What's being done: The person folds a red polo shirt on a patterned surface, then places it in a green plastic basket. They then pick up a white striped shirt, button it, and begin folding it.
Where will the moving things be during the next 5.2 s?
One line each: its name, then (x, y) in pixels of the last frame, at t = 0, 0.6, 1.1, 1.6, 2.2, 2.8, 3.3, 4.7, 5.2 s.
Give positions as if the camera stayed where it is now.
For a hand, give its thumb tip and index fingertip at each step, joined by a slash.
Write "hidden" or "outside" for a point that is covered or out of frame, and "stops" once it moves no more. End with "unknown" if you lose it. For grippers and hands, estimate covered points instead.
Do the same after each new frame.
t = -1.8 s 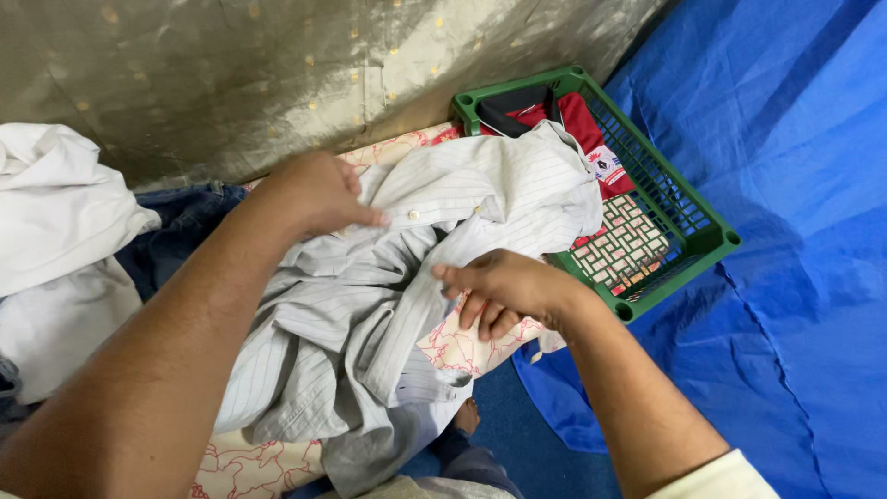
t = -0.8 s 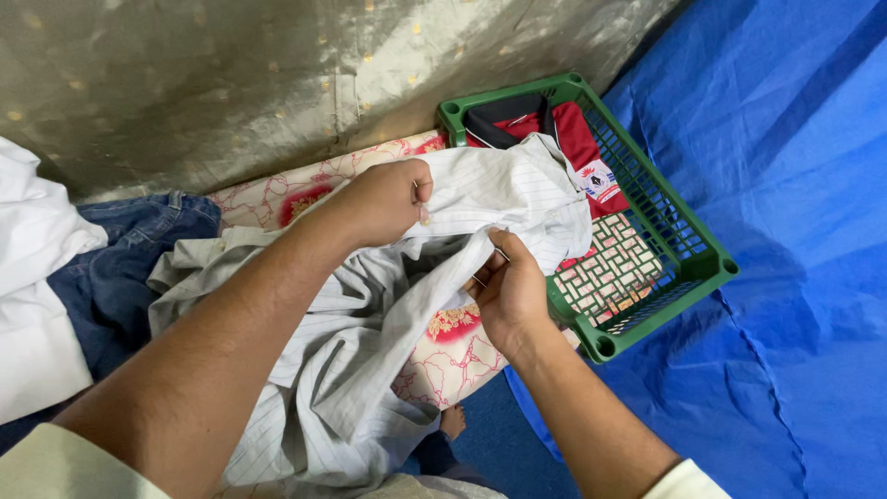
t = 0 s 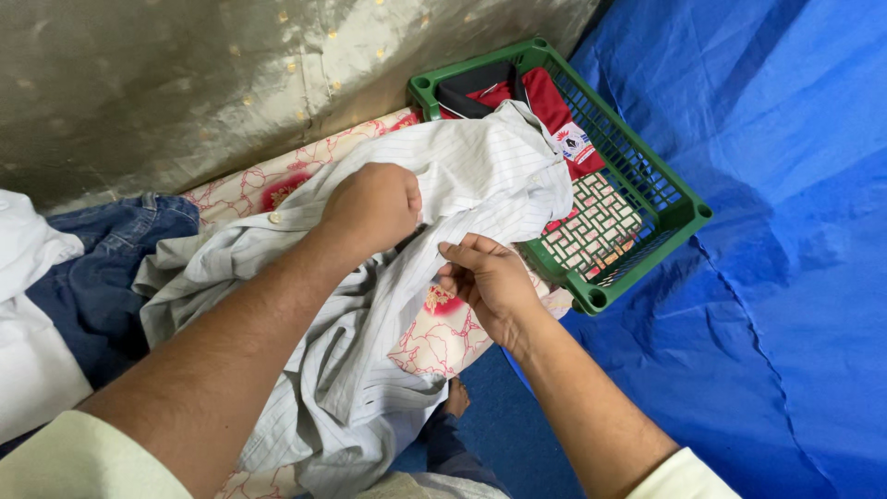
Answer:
white striped button-up shirt: (388, 277) (366, 292) (366, 300) (368, 298) (364, 292) (365, 293) (367, 281) (378, 268) (373, 274)
left hand: (413, 211)/(414, 214) (408, 229)/(409, 223) (407, 216)/(410, 220) (414, 224)/(416, 224) (409, 226)/(409, 224) (429, 230)/(421, 230) (412, 208)/(404, 199) (411, 208)/(388, 184) (430, 219)/(422, 193)
right hand: (446, 247)/(450, 247) (433, 245)/(444, 235) (427, 233)/(440, 239) (424, 231)/(436, 232) (425, 237)/(428, 230) (422, 234)/(426, 226) (419, 224)/(427, 217) (435, 211)/(444, 217) (526, 155)/(518, 179)

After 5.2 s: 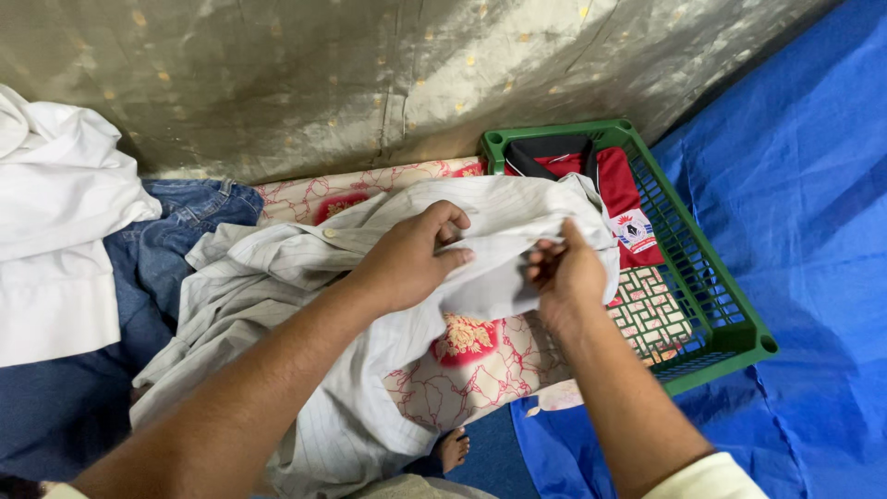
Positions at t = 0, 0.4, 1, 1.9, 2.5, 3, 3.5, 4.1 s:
white striped button-up shirt: (388, 298) (404, 290) (397, 270) (395, 292) (409, 279) (405, 280) (401, 292) (403, 293)
left hand: (458, 259)/(457, 232) (408, 272)/(434, 249) (277, 243)/(316, 219) (452, 238)/(449, 215) (479, 175)/(484, 173) (449, 218)/(451, 220) (468, 261)/(462, 256) (468, 243)/(465, 243)
right hand: (571, 217)/(557, 239) (681, 155)/(663, 164) (667, 207)/(654, 209) (498, 221)/(493, 244) (478, 252)/(479, 257) (480, 257)/(468, 259) (490, 253)/(482, 257) (493, 253)/(481, 255)

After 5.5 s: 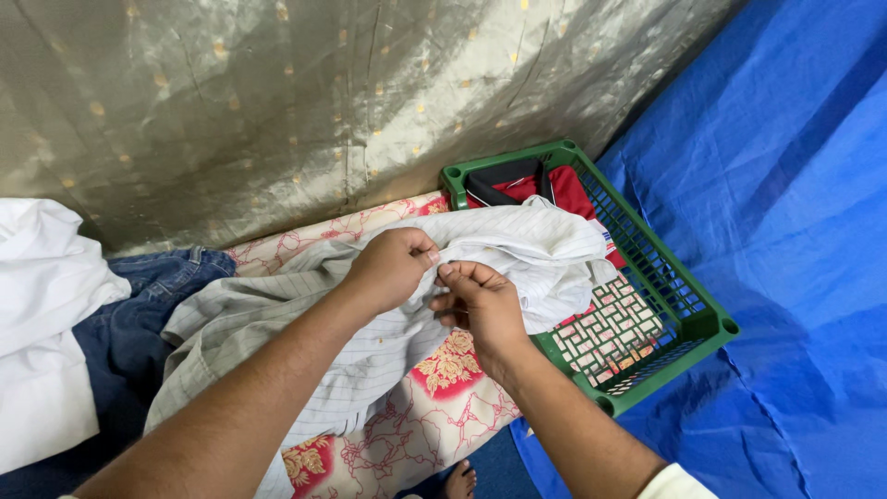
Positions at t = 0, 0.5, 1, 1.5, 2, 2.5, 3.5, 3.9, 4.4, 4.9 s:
white striped button-up shirt: (388, 319) (387, 325) (374, 336) (390, 338) (378, 341) (366, 354) (375, 348) (367, 352) (359, 359) (358, 361)
left hand: (436, 257)/(433, 261) (438, 260)/(437, 266) (453, 286)/(451, 283) (404, 315)/(399, 298) (330, 317)/(344, 311) (407, 290)/(410, 276) (418, 277)/(424, 283) (412, 277)/(411, 279) (415, 295)/(414, 295) (416, 296)/(415, 295)
right hand: (444, 267)/(442, 279) (454, 276)/(445, 284) (532, 246)/(508, 280) (651, 212)/(640, 216) (597, 224)/(588, 232) (438, 290)/(450, 342) (435, 296)/(422, 315) (437, 311)/(435, 311) (428, 312)/(432, 328) (440, 314)/(423, 317)

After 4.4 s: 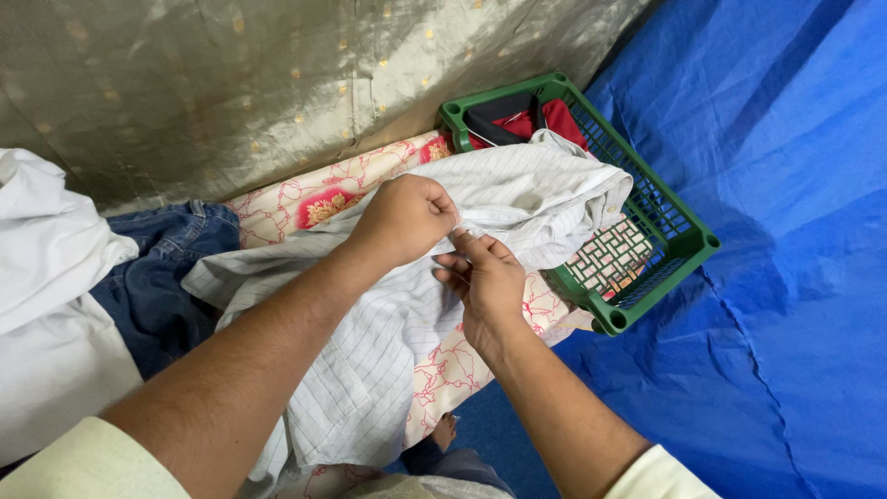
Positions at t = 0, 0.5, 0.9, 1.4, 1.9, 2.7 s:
white striped button-up shirt: (402, 280) (401, 282) (406, 277) (413, 265) (427, 251) (429, 255)
left hand: (450, 218)/(449, 219) (451, 220)/(448, 220) (460, 223)/(453, 222) (453, 193)/(448, 201) (462, 196)/(451, 197) (463, 197)/(453, 198)
right hand: (462, 234)/(467, 248) (474, 235)/(459, 239) (464, 227)/(459, 234) (456, 210)/(456, 220) (464, 198)/(463, 209) (505, 173)/(474, 211)

